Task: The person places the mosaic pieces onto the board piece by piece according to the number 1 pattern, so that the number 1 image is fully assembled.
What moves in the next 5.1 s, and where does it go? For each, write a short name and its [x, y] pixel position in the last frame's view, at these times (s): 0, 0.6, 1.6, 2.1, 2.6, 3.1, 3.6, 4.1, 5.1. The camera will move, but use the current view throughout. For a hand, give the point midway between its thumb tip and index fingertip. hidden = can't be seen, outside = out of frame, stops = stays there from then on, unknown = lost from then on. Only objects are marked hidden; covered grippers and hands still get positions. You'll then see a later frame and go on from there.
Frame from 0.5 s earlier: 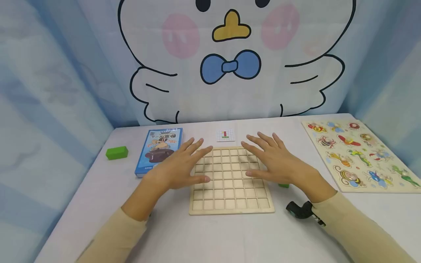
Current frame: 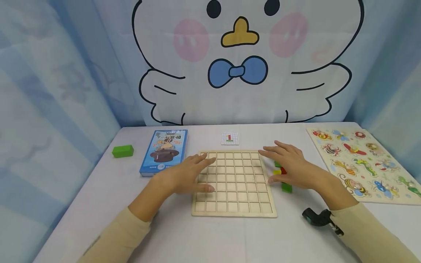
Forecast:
yellow triangular mosaic piece: [277, 173] [277, 173] [275, 173] [267, 166] [257, 162] [240, 159] [244, 174] [242, 173] hidden
left hand: [216, 173] [213, 182] [207, 188] [203, 190] stops
right hand: [264, 166] [273, 172] [272, 172] [267, 167] [255, 163] [241, 159] [236, 163] [240, 173] [220, 160]

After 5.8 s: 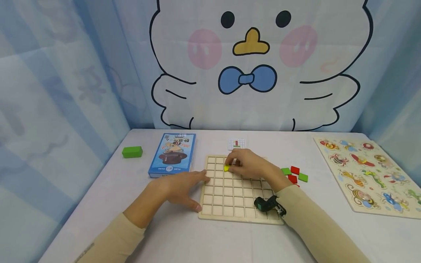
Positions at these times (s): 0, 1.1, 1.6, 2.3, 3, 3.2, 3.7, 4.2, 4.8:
red square mosaic piece: [295, 170] [295, 170] [295, 170] [295, 170] [295, 170] [295, 170] [295, 169] [295, 165] [288, 159]
right hand: [228, 166] [229, 167] [235, 164] [263, 165] [286, 166] [289, 166] [293, 168] [292, 167] [286, 160]

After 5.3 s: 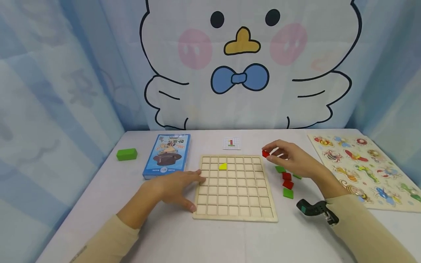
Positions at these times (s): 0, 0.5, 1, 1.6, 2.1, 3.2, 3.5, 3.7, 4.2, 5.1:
red square mosaic piece: [266, 154] [253, 157] [237, 164] [230, 165] stops
right hand: [265, 155] [253, 158] [237, 164] [231, 164] [231, 164] [233, 164] [235, 163] [238, 163] [250, 164] [269, 162]

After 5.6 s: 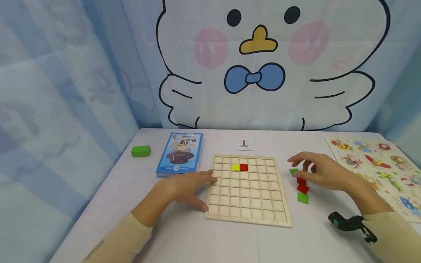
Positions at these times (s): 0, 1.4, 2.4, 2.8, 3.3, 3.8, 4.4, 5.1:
red square mosaic piece: [301, 180] [301, 179] [296, 167] [290, 164] [283, 159] [271, 159] [259, 156] [250, 158]
right hand: [291, 169] [299, 178] [295, 168] [290, 165] [283, 161] [272, 160] [259, 158] [251, 159]

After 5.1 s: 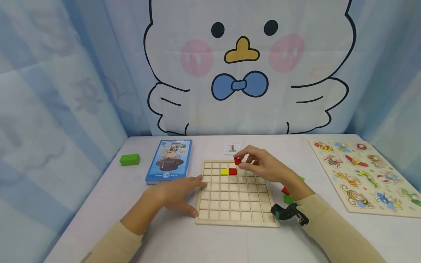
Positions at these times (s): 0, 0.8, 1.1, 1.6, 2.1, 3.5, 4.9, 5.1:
red square mosaic piece: [237, 161] [233, 170] [233, 173] [233, 177] stops
right hand: [238, 162] [232, 170] [233, 173] [232, 176] [234, 176] [260, 176] [286, 185] [286, 187]

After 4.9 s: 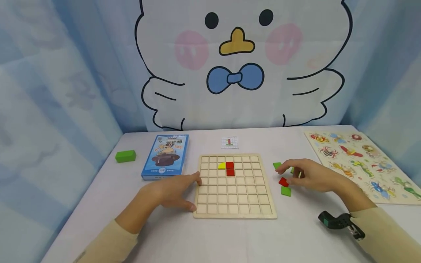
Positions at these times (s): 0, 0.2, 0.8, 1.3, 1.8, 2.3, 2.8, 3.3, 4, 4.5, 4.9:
red square mosaic piece: [284, 183] [284, 183] [284, 182] [284, 180] [282, 175] [272, 169] [268, 159] [258, 158] [243, 157] [237, 159] [231, 166]
right hand: [283, 177] [282, 180] [283, 181] [283, 179] [282, 174] [273, 170] [270, 160] [258, 159] [243, 160] [239, 160] [233, 167]

